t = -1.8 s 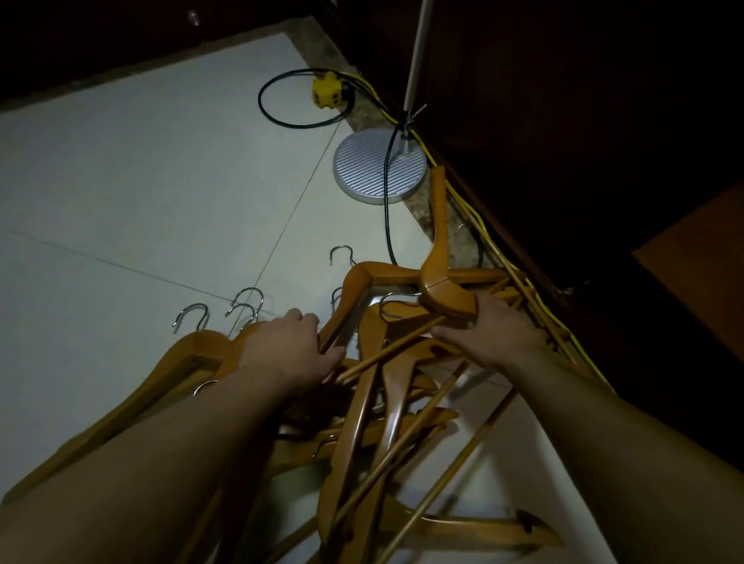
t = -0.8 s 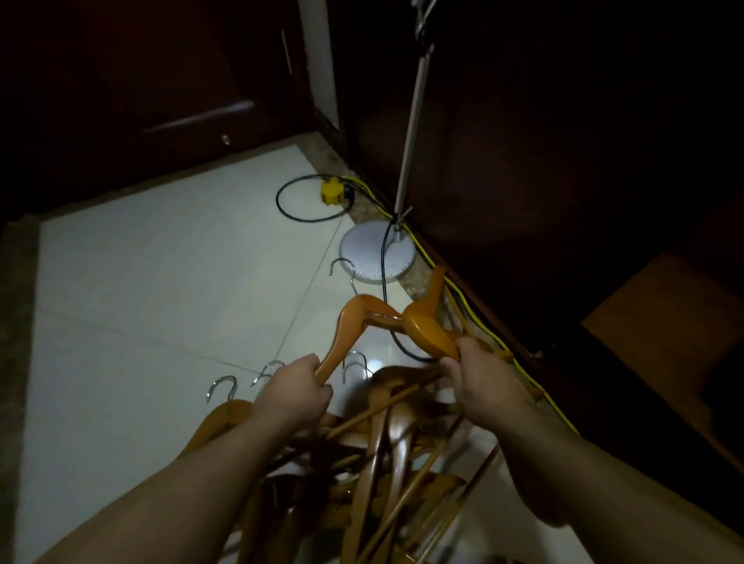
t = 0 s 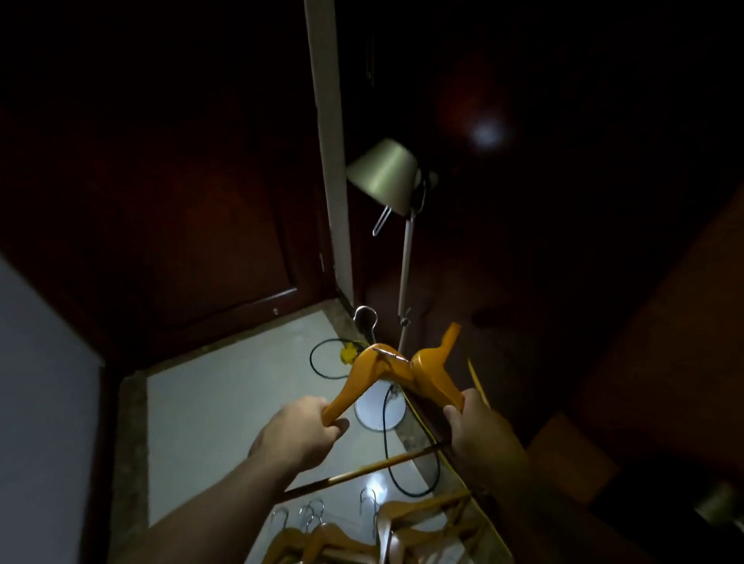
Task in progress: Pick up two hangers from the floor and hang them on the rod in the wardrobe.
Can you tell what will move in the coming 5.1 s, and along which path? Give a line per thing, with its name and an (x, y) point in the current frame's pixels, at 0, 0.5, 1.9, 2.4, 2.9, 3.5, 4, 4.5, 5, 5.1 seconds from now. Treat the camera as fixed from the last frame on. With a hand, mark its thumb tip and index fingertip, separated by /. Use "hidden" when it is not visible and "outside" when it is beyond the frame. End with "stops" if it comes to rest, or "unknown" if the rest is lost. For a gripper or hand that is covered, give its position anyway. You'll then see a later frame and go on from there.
wooden hanger with metal hook: (378, 361) (420, 104) hidden hidden hidden hidden hidden hidden hidden hidden
wooden hanger with metal hook: (432, 372) (580, 140) hidden hidden hidden hidden hidden hidden hidden hidden
left hand: (348, 417)/(338, 424) (342, 247)/(309, 256) unknown
right hand: (449, 404)/(457, 407) (597, 222)/(610, 246) unknown

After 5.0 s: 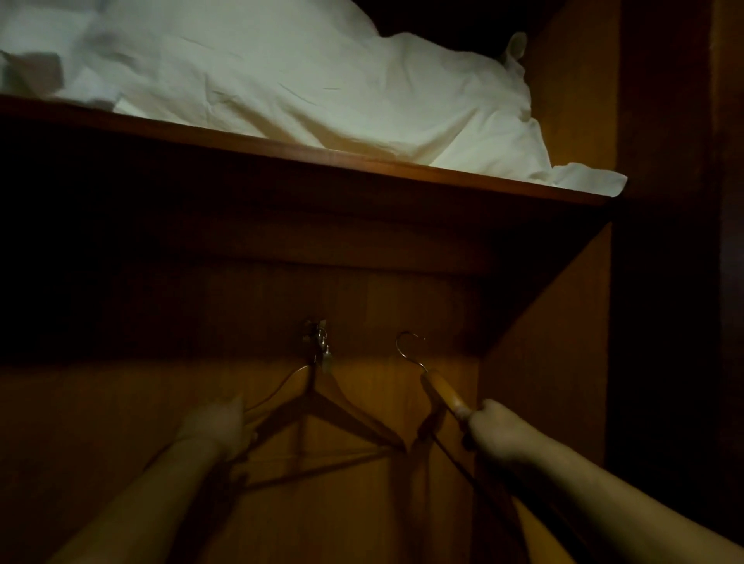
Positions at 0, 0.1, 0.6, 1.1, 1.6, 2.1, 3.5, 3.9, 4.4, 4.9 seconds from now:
wooden hanger with metal hook: (444, 391) (441, 392) (446, 416) (430, 481) (419, 495) (403, 472) (340, 362) (321, 371) (319, 380) (318, 379)
left hand: (258, 429)/(242, 403) (268, 419)/(250, 388) (491, 418)/(458, 420) (421, 521)/(424, 461) (426, 373)/(425, 381) (401, 376)/(413, 381) (313, 376)/(317, 390) (292, 388)/(294, 405) (285, 397)/(285, 414) (286, 392)/(284, 402)
right hand: (455, 403)/(463, 417) (453, 402)/(461, 417) (463, 455)/(458, 461) (473, 466)/(474, 434) (433, 479)/(442, 480) (426, 454)/(432, 472) (369, 377)/(370, 376) (350, 383)/(351, 379) (344, 392)/(343, 390) (341, 394)/(342, 391)

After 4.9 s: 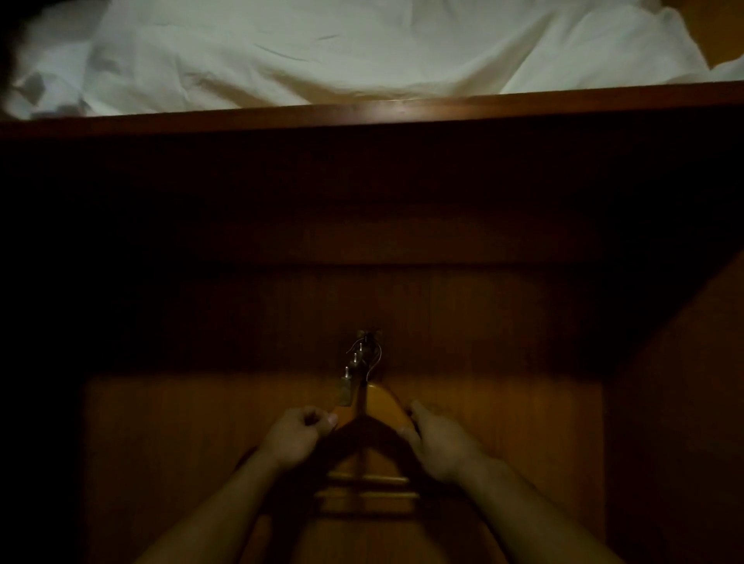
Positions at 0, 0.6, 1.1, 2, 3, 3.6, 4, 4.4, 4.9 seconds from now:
wooden hanger with metal hook: (372, 400) (364, 403) (357, 423) (357, 423) (357, 423) hidden hidden hidden hidden
left hand: (333, 415)/(333, 426) (306, 407)/(298, 407) (300, 474)/(286, 466) outside unknown
right hand: (395, 422)/(401, 417) (399, 454)/(408, 423) (380, 507)/(405, 462) outside unknown

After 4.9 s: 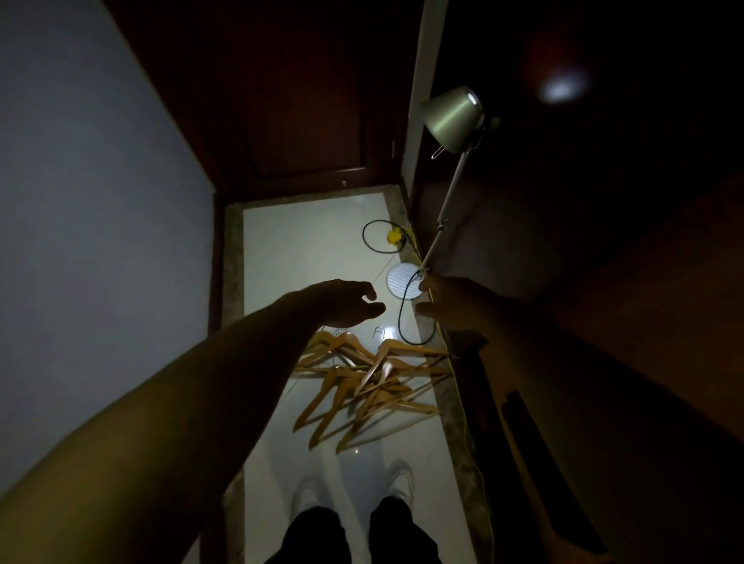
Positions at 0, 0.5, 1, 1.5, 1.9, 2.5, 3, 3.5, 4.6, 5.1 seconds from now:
wooden hanger with metal hook: (389, 348) (389, 348) (389, 348) (389, 348) (389, 348) (389, 348) (387, 351) (390, 355) (393, 368) (391, 366)
left hand: (383, 306)/(371, 297) (370, 328)/(356, 325) (382, 352)/(374, 354) (382, 361)/(377, 362) (385, 364)/(382, 362) (380, 371)/(376, 362) (379, 376)/(377, 363) (378, 379)/(377, 369) (382, 394)/(379, 389) (383, 389)/(379, 383)
right hand: (416, 306)/(422, 287) (404, 340)/(411, 327) (410, 353)/(414, 345) (406, 363)/(407, 357) (404, 355)/(408, 349) (403, 356)/(407, 347) (410, 362)/(413, 352) (407, 363)/(411, 359) (408, 374)/(407, 364) (404, 373)/(405, 363)

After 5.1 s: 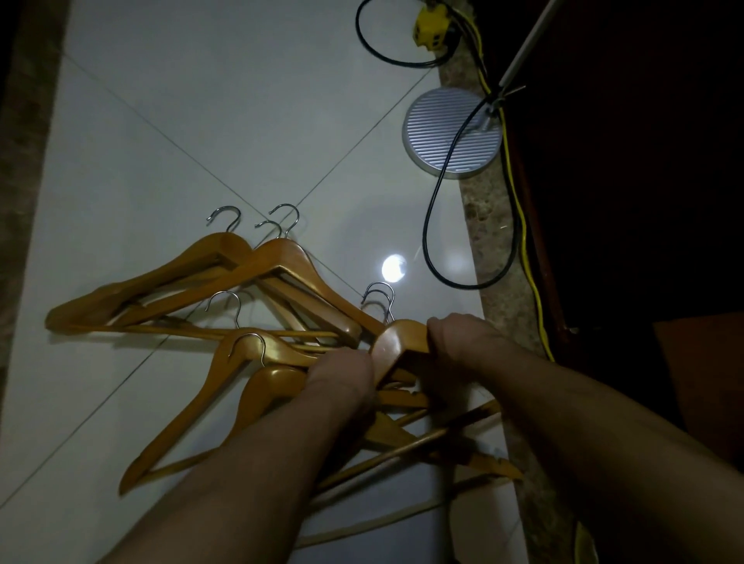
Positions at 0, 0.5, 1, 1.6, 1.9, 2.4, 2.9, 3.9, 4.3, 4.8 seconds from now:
wooden hanger with metal hook: (401, 338) (413, 207) hidden hidden hidden hidden hidden hidden hidden hidden
wooden hanger with metal hook: (398, 345) (426, 196) hidden hidden hidden hidden hidden hidden hidden hidden
left hand: (372, 398)/(362, 379) (343, 278)/(333, 278) unknown
right hand: (433, 358)/(437, 330) (437, 271)/(460, 270) unknown

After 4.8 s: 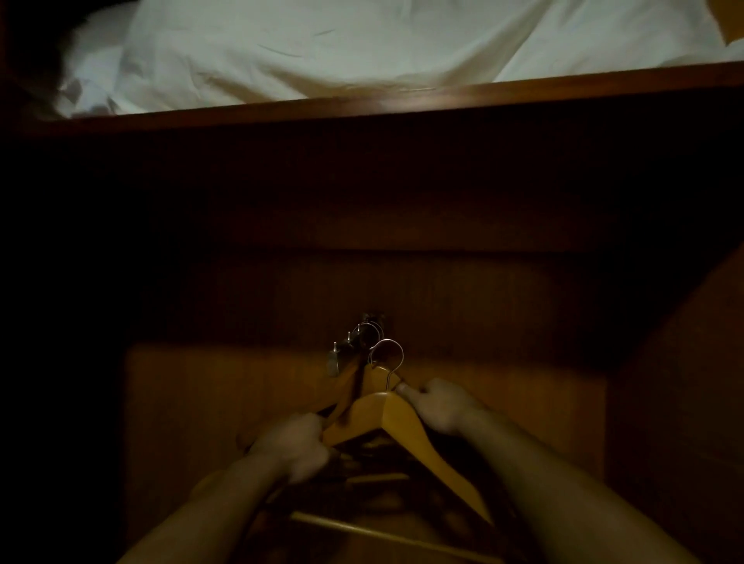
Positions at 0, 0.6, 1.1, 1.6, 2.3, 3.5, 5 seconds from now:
wooden hanger with metal hook: (385, 412) (388, 378) (376, 374) (364, 388) (362, 392) (416, 462) hidden
wooden hanger with metal hook: (375, 379) hidden hidden hidden hidden (432, 460) hidden
left hand: (343, 448)/(336, 455) (356, 421)/(346, 431) (338, 393)/(337, 412) (326, 407)/(323, 426) (316, 415)/(302, 421) outside unknown
right hand: (398, 382)/(411, 409) (398, 373)/(404, 380) (386, 374)/(396, 384) (373, 389)/(389, 388) (371, 397)/(404, 406) outside unknown

